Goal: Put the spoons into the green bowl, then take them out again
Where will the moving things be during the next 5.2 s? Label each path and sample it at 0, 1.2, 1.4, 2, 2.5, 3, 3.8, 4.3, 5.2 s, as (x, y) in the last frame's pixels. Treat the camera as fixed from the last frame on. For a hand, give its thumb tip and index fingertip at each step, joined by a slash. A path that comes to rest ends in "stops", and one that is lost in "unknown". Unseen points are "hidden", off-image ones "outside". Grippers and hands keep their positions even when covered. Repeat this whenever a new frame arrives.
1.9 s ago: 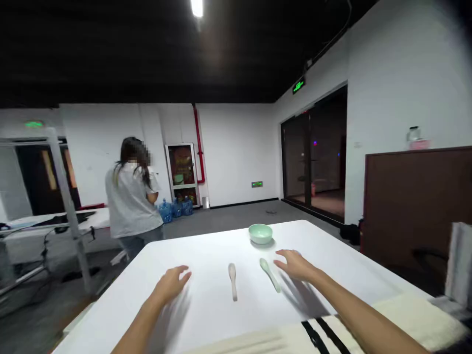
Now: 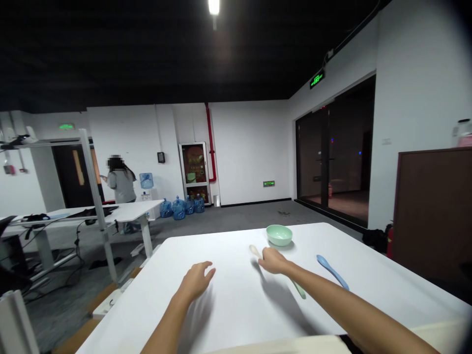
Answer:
beige spoon: (259, 256) (281, 237) (281, 237) (286, 238) (286, 238) (286, 238) (283, 237) (282, 236) (294, 246)
right hand: (260, 262)/(265, 263) (284, 238)/(287, 239) (284, 236)/(287, 239) (290, 243)/(291, 239) (295, 255)/(294, 248) (294, 254)/(293, 249) (283, 232)/(288, 235) (281, 237)/(284, 235) (298, 257)/(305, 264)

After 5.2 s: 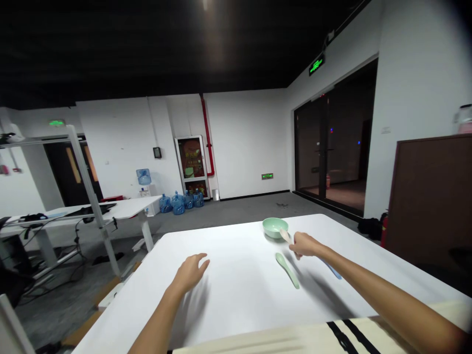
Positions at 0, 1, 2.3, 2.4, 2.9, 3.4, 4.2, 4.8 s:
beige spoon: (288, 239) (293, 262) stops
green spoon: (287, 269) (287, 269) (287, 269) (287, 269) (281, 266) (265, 266) (263, 272) (263, 273)
right hand: (292, 250)/(299, 256) (297, 269)/(301, 270) (289, 262)/(294, 263) (286, 264)/(291, 264) (286, 271)/(285, 266) (268, 271)/(272, 274) (266, 277)/(270, 278) (271, 249)/(275, 245)

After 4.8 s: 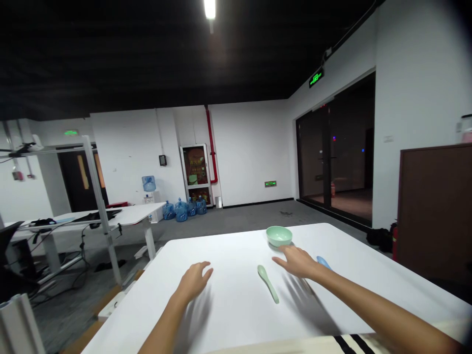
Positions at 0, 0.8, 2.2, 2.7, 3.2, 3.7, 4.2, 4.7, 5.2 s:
beige spoon: (297, 272) (297, 272) (286, 238) (280, 237) (281, 238) stops
right hand: (275, 258)/(279, 254) (298, 261)/(299, 250) (289, 243)/(293, 245) (278, 234)/(284, 234) (283, 239)/(285, 236) (281, 232)/(285, 233) (287, 253)/(288, 246) (290, 263)/(290, 255) (285, 238)/(289, 240)

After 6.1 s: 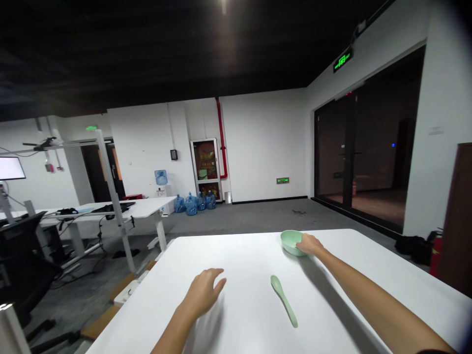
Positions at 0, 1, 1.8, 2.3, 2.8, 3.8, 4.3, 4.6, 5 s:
beige spoon: hidden (341, 261) (352, 292) (353, 294) (359, 302) (359, 302) hidden hidden hidden
blue spoon: (381, 309) (381, 309) (381, 309) (381, 309) (381, 309) (325, 279) (318, 292) (320, 293) (319, 296)

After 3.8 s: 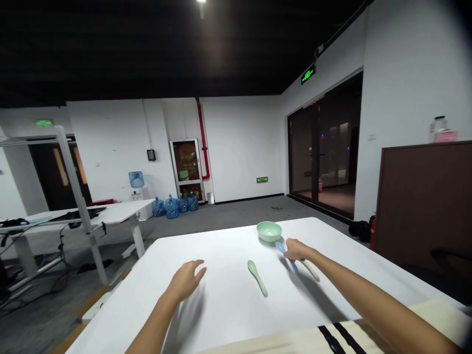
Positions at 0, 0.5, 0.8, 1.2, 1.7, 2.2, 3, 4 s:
beige spoon: (310, 270) hidden hidden hidden hidden hidden hidden (304, 261)
blue spoon: (286, 254) (282, 265) (283, 267) stops
right hand: (289, 258)/(291, 259) (286, 270)/(287, 270) (285, 273)/(287, 273) (275, 254)/(283, 258) (279, 249)/(282, 235) (281, 254)/(283, 239) (282, 251)/(284, 241) (307, 269)/(308, 264)

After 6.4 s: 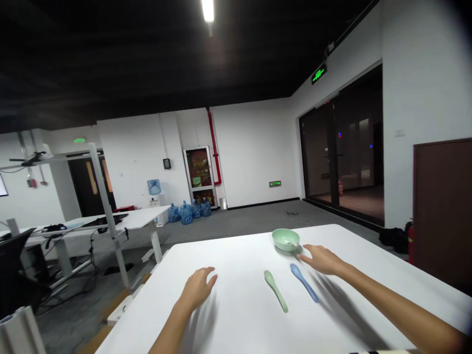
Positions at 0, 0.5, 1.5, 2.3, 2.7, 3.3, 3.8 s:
beige spoon: (291, 244) (291, 244) (290, 240) (286, 239) (297, 239) (312, 271) (314, 277)
right hand: (299, 254)/(301, 249) (304, 261)/(305, 254) (290, 237)/(294, 238) (283, 238)/(288, 237) (300, 244)/(307, 252) (321, 283)/(325, 287) (321, 286)/(324, 290)

